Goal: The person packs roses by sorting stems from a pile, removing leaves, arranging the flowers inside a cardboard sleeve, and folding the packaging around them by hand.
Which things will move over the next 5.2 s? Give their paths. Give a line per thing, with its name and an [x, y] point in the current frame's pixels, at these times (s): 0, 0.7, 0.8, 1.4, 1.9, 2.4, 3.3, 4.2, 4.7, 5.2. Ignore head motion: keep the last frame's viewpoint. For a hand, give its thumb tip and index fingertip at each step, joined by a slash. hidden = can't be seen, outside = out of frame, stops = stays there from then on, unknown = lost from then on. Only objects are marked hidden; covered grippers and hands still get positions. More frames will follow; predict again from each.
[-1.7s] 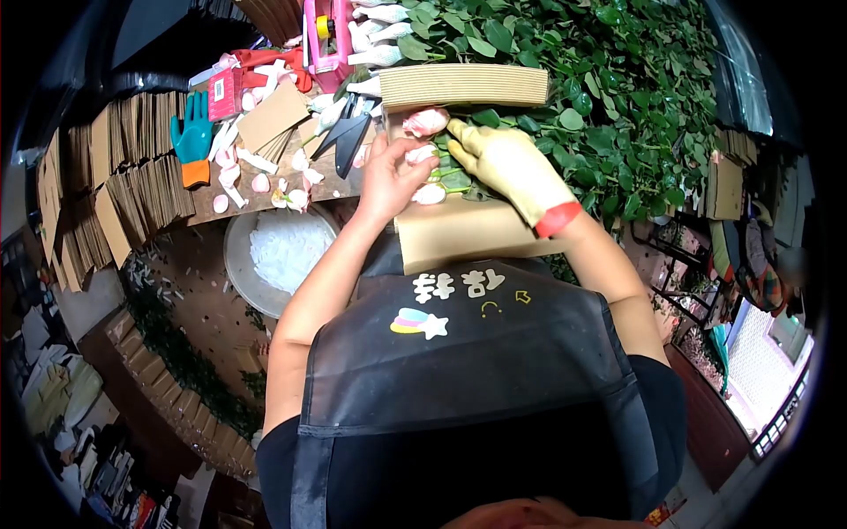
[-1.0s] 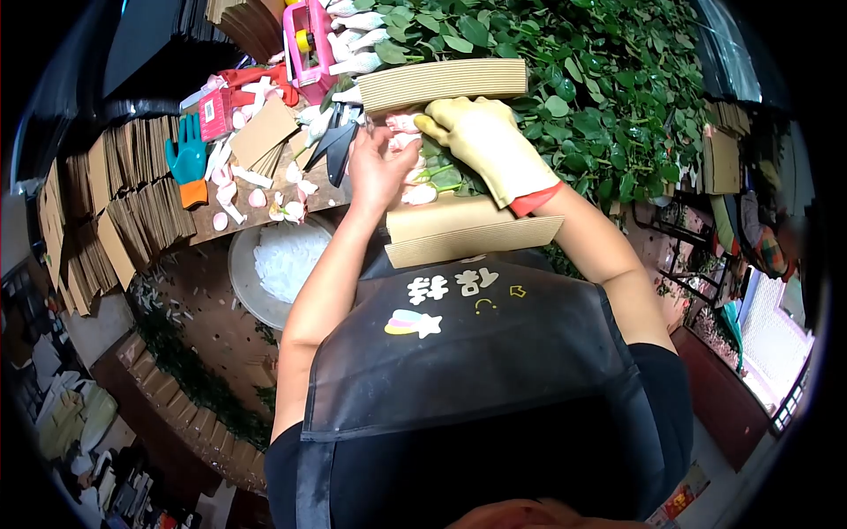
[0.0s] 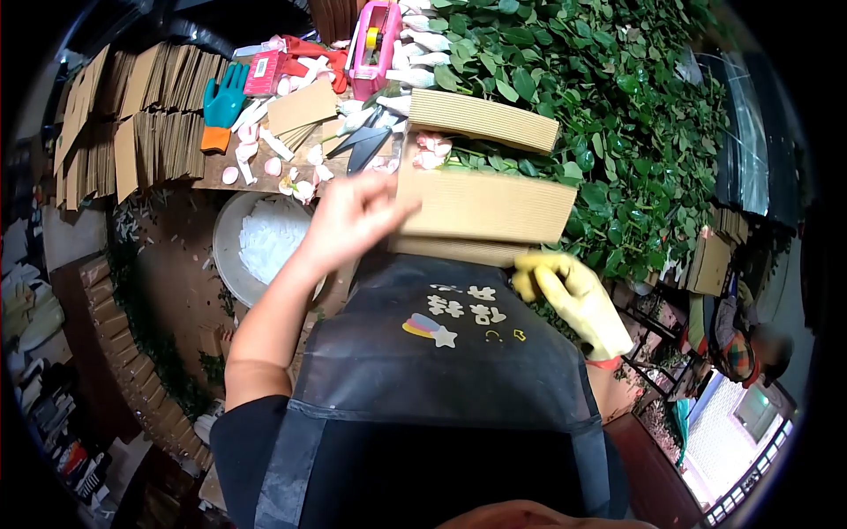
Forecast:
corrugated cardboard sleeve: [482, 198] [464, 144] [472, 133] [496, 127] [496, 158] stops
flat cardboard divider: [302, 106] [302, 106] [302, 106] [349, 122] [439, 181] [434, 174] [441, 179] [445, 177] [444, 176] [450, 163]
bunch of leafy roses: hidden hidden hidden hidden hidden hidden outside [577, 39] [605, 61] hidden
pink rose: hidden hidden hidden hidden hidden hidden hidden hidden [580, 81] [506, 212]
white mesh bud cover: hidden hidden hidden hidden hidden hidden hidden hidden [500, 5] [451, 198]
left hand: [410, 210]/[406, 198] [454, 201]/[465, 152] [457, 198]/[469, 153] [462, 203]/[473, 157] [399, 178]/[407, 147] [440, 200]/[445, 184] [439, 199]/[452, 180] [437, 196]/[449, 179] [436, 204]/[446, 176] [436, 212]/[449, 180]
right hand: [535, 269]/[523, 268] [434, 203]/[437, 185] [377, 185]/[373, 172] [366, 128]/[382, 107] [454, 189]/[468, 210] [598, 54]/[599, 42] [680, 11]/[678, 4] [618, 58]/[608, 44] [665, 157]/[664, 111] [597, 246]/[588, 218]

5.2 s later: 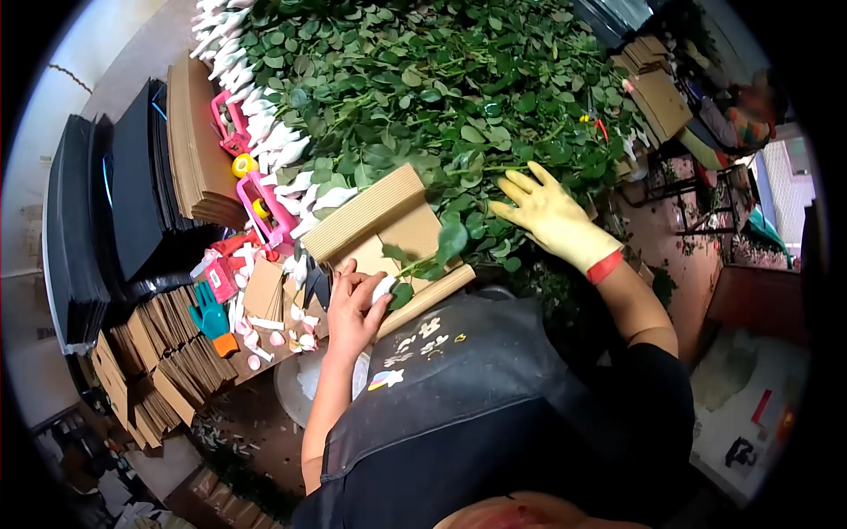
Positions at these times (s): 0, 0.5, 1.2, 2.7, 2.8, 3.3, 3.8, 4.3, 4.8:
pink rose: hidden [445, 142] [431, 264] [419, 261] stops
pink rose: hidden hidden hidden [360, 108] [353, 116] [415, 211] [420, 220] [393, 232] [393, 232]
pink rose: hidden hidden hidden hidden hidden hidden hidden [419, 116] [383, 124]
white mesh bud cover: hidden hidden hidden [280, 149] [281, 148] [327, 251] [360, 250] stops
white mesh bud cover: hidden [334, 149] [385, 287] stops
left hand: [387, 301]/[376, 273] [392, 310]/[388, 290] [394, 311]/[382, 277] [382, 287]/[368, 259] [377, 283]/[367, 260] [373, 277]/[342, 252] [373, 275]/[343, 248] stops
right hand: [525, 215]/[498, 202] [497, 150]/[471, 140] [417, 118]/[409, 108] [379, 105]/[368, 102] [362, 100]/[355, 98] [451, 186]/[420, 186] [455, 209]/[448, 210] [431, 117]/[429, 115] [430, 89]/[407, 80]

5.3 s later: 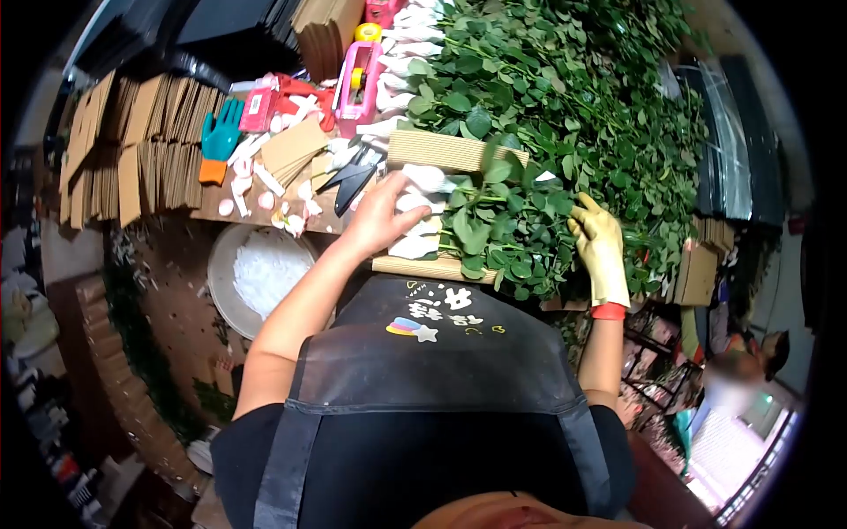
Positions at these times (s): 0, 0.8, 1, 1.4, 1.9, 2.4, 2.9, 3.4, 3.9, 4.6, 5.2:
pink rose: [457, 251] [457, 251] [457, 251] [457, 251] [457, 251] [457, 251] [457, 251] [457, 251] [457, 251] [434, 250] [435, 249]
pink rose: [461, 230] [461, 230] [461, 230] [461, 230] [461, 230] [461, 230] [461, 230] [461, 230] [437, 225] [428, 225] [428, 225]
pink rose: [461, 208] [461, 208] [461, 208] [461, 208] [461, 208] [461, 208] [448, 198] [440, 200] stops
pink rose: [439, 191] [439, 191] [439, 191] [439, 191] [443, 184] [412, 179] stops
pink rose: [483, 193] [462, 181] [461, 184] [453, 180] [461, 183] stops
white mesh bud cover: [426, 177] [423, 177] [416, 177] [361, 237] [375, 242] [359, 260] [369, 260] [373, 256] [349, 278] [339, 293] [364, 296]
white mesh bud cover: [413, 186] [413, 186] [413, 186] [413, 186] [410, 183] [378, 243] [389, 246] [381, 250] [367, 268] [358, 287] [377, 289]
white mesh bud cover: [421, 204] [421, 204] [421, 204] [421, 204] [421, 204] [421, 204] [416, 199] [412, 198] [363, 225] [359, 242] [370, 281]
white mesh bud cover: [421, 226] [421, 226] [421, 226] [421, 226] [421, 226] [421, 226] [421, 226] [421, 226] [421, 226] [358, 275] [369, 278]
left hand: [427, 211]/[415, 186] [417, 179]/[403, 189] [394, 177]/[394, 188] [376, 179]/[371, 181] [389, 182]/[392, 189] [393, 212]/[381, 199] [404, 206]/[397, 207] [398, 194]/[394, 195] [381, 224]/[371, 221] [381, 244]/[365, 238] [382, 242]/[381, 248]
right hand: [588, 223]/[579, 201] [453, 193]/[466, 185] [450, 188]/[462, 184] [444, 199]/[460, 183] [448, 193]/[463, 186] [440, 216]/[449, 202] [436, 212]/[447, 199] [437, 210]/[449, 205] [433, 235]/[442, 225] [436, 250]/[449, 243] [441, 250]/[447, 245]

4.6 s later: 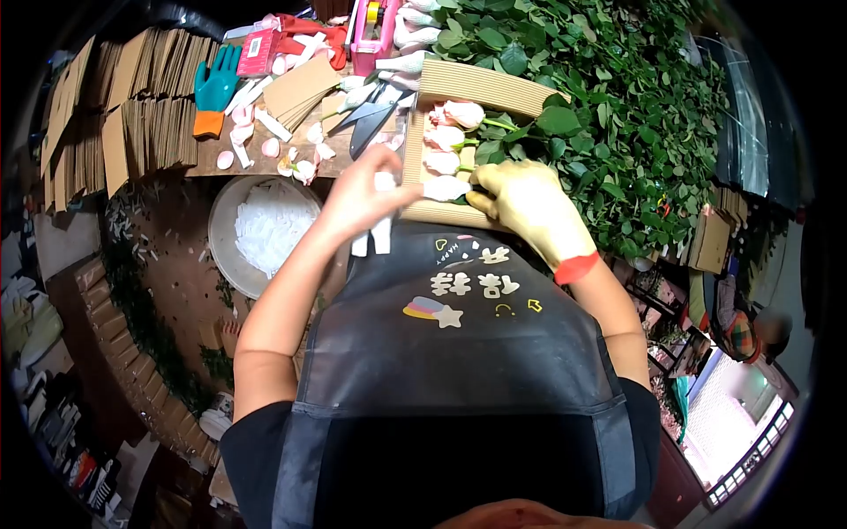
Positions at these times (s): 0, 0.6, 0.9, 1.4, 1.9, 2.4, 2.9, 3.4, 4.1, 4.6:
pink rose: [498, 123] [498, 123] [498, 123] [498, 123] [498, 123] [498, 123] [498, 123] [504, 117] [506, 121] [468, 123]
white mesh bud cover: [361, 243] [390, 245] [278, 269] hidden hidden hidden hidden hidden hidden hidden
white mesh bud cover: [381, 235] [400, 239] [288, 262] hidden hidden hidden hidden hidden hidden hidden
white mesh bud cover: [384, 185] [393, 231] [283, 258] hidden hidden hidden hidden hidden hidden hidden
white mesh bud cover: [383, 222] [393, 226] [281, 255] hidden hidden hidden hidden hidden hidden hidden
white mesh bud cover: [445, 189] [436, 186] [285, 247] hidden hidden hidden hidden hidden hidden hidden
left hand: [409, 186]/[390, 180] [410, 184]/[409, 191] [279, 209]/[277, 214] [417, 184]/[423, 122] [448, 198]/[425, 116] [450, 175]/[431, 121] [452, 160]/[441, 133] [455, 158]/[439, 143] [449, 138]/[436, 123] [447, 138]/[433, 125]
right hand: [474, 192]/[487, 186] [477, 194]/[482, 188] [475, 195]/[483, 187] [475, 196]/[482, 192] [475, 189]/[482, 188] [471, 172]/[479, 170] [477, 158]/[482, 155] [479, 142]/[483, 126] [486, 149]/[488, 139] [476, 130]/[474, 111]

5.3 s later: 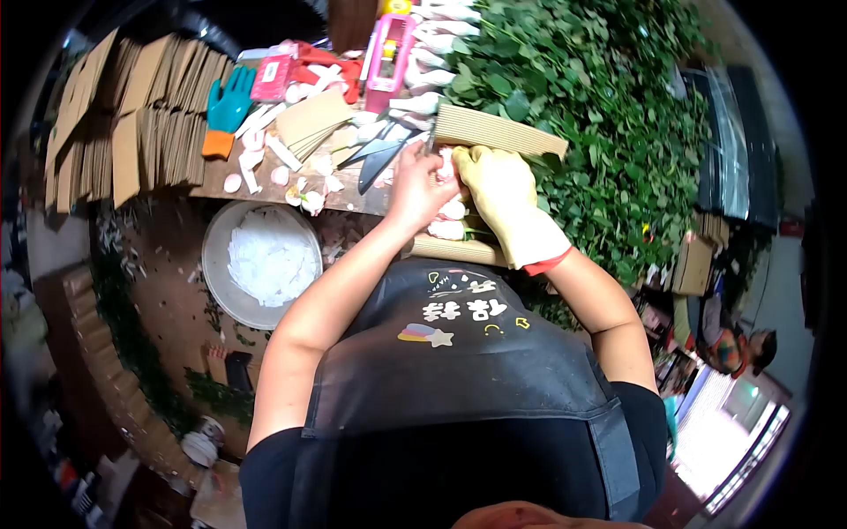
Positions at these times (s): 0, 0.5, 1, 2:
corrugated cardboard sleeve: [500, 135] [500, 135] [500, 135] [474, 251]
flat cardboard divider: [314, 115] [297, 129] [453, 146] [466, 191]
left hand: [456, 184]/[441, 168] [456, 170]/[448, 155] [461, 179]/[449, 154] [463, 234]/[475, 163]
right hand: [468, 171]/[467, 162] [314, 130]/[301, 111] [467, 149]/[470, 142] [509, 289]/[516, 294]

